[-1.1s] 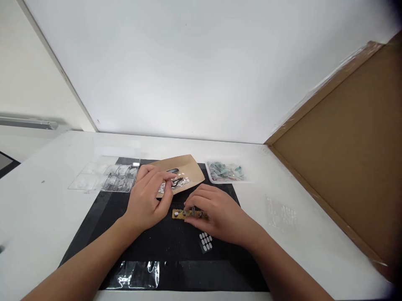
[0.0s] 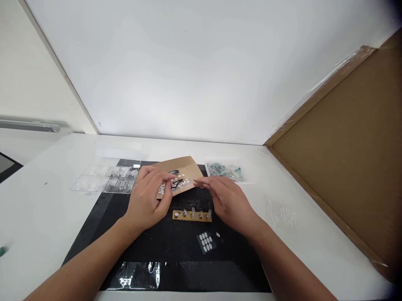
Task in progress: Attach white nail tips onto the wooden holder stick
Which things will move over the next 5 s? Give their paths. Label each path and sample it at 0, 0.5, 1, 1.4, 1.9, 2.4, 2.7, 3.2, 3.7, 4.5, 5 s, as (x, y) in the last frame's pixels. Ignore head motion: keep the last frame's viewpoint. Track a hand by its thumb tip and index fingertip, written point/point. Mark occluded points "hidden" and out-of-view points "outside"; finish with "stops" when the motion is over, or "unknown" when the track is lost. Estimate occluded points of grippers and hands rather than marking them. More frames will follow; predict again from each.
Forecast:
left hand: (168, 183)/(176, 179) (169, 183)/(176, 179) (170, 183)/(177, 179) (169, 184)/(177, 179) (176, 200)/(182, 198) (175, 220)/(175, 213) (176, 220)/(176, 212) (177, 216)/(174, 214) (178, 217)/(174, 216) (183, 215)/(181, 213) (183, 217)/(182, 214)
right hand: (206, 185)/(194, 181) (186, 222)/(185, 208) (185, 220)/(184, 211) (184, 218)/(185, 211) (184, 218)/(185, 212) (188, 221)/(184, 212) (189, 217)/(185, 210) (189, 218)/(189, 214) (189, 217)/(189, 214) (191, 215)/(186, 207) (191, 216)/(187, 208)

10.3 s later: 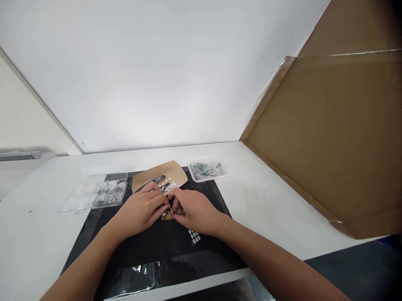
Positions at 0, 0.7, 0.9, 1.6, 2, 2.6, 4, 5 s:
small nail tip: hidden hidden hidden hidden hidden (168, 194) (182, 178) (182, 178)
left hand: (168, 206)/(167, 209) (167, 203)/(164, 206) (165, 199)/(162, 200) (162, 195)/(161, 196) (160, 189)/(162, 192) (166, 196)/(168, 201) (158, 202)/(155, 204) (149, 186)/(149, 184)
right hand: (175, 215)/(169, 203) (175, 216)/(169, 202) (176, 215)/(169, 201) (171, 217)/(167, 199) (168, 203)/(168, 190) (168, 200)/(170, 194) (185, 176)/(182, 180) (187, 177)/(183, 181)

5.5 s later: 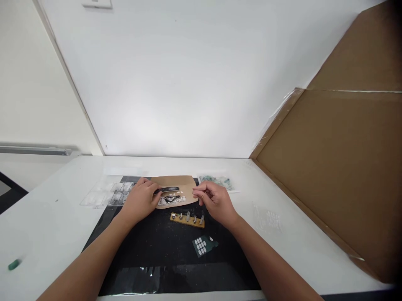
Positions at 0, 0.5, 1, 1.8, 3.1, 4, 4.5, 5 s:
curved black nail file: (159, 191) (160, 191) (174, 193) (173, 195) (172, 192) (172, 190) (171, 188) (164, 183)
small nail tip: (193, 189) (191, 194) (193, 191) (189, 193) (186, 188) (181, 190) (186, 190) (191, 191)
left hand: (161, 192)/(162, 190) (161, 192)/(163, 189) (177, 196)/(181, 192) (179, 198)/(182, 198) (176, 197)/(184, 195) (175, 196)/(182, 197) (176, 198)/(185, 193) (172, 194)/(175, 186)
right hand: (195, 189)/(195, 193) (192, 192)/(194, 198) (195, 190)/(196, 196) (190, 193)/(192, 199) (187, 188)/(190, 197) (183, 190)/(187, 200) (188, 189)/(191, 195) (193, 190)/(195, 196)

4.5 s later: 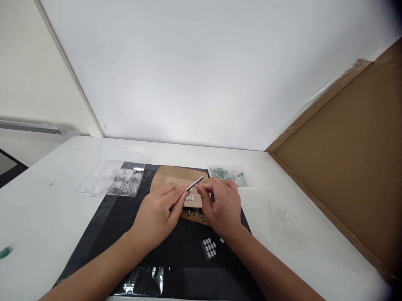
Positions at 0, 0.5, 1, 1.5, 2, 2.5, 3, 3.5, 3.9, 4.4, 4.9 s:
curved black nail file: (185, 191) (177, 187) (169, 180) (175, 184) (166, 185) stops
left hand: (185, 195)/(195, 189) (179, 188)/(184, 179) (169, 182)/(172, 172) (173, 185)/(177, 179) (182, 189)/(183, 190) (177, 192)/(191, 178) (177, 193)/(193, 178) (165, 185)/(176, 176) (86, 203)/(90, 199) (91, 198)/(93, 200) (92, 199)/(94, 200)

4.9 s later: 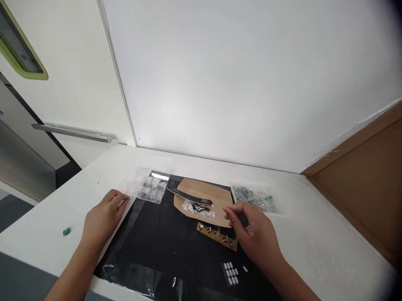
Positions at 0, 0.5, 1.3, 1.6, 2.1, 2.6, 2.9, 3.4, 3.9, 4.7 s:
small nail tip: (223, 208) (222, 209) (221, 211) (222, 210) (221, 210) (219, 217) (216, 220) (219, 220) (218, 226) (215, 222)
left hand: (127, 199)/(127, 200) (128, 199)/(128, 200) (130, 202)/(128, 201) (132, 204)/(130, 202) (153, 200)/(153, 195) (210, 212)/(213, 215) (212, 217)/(218, 222) (213, 222)/(221, 223) (218, 227)/(215, 227) (211, 222)/(209, 223)
right hand: (225, 207)/(229, 217) (224, 208)/(228, 217) (222, 209)/(228, 220) (223, 209)/(227, 219) (223, 208)/(225, 218) (222, 216)/(228, 221) (219, 220)/(223, 223) (221, 223)/(227, 227) (215, 231)/(225, 230) (213, 236)/(221, 224)

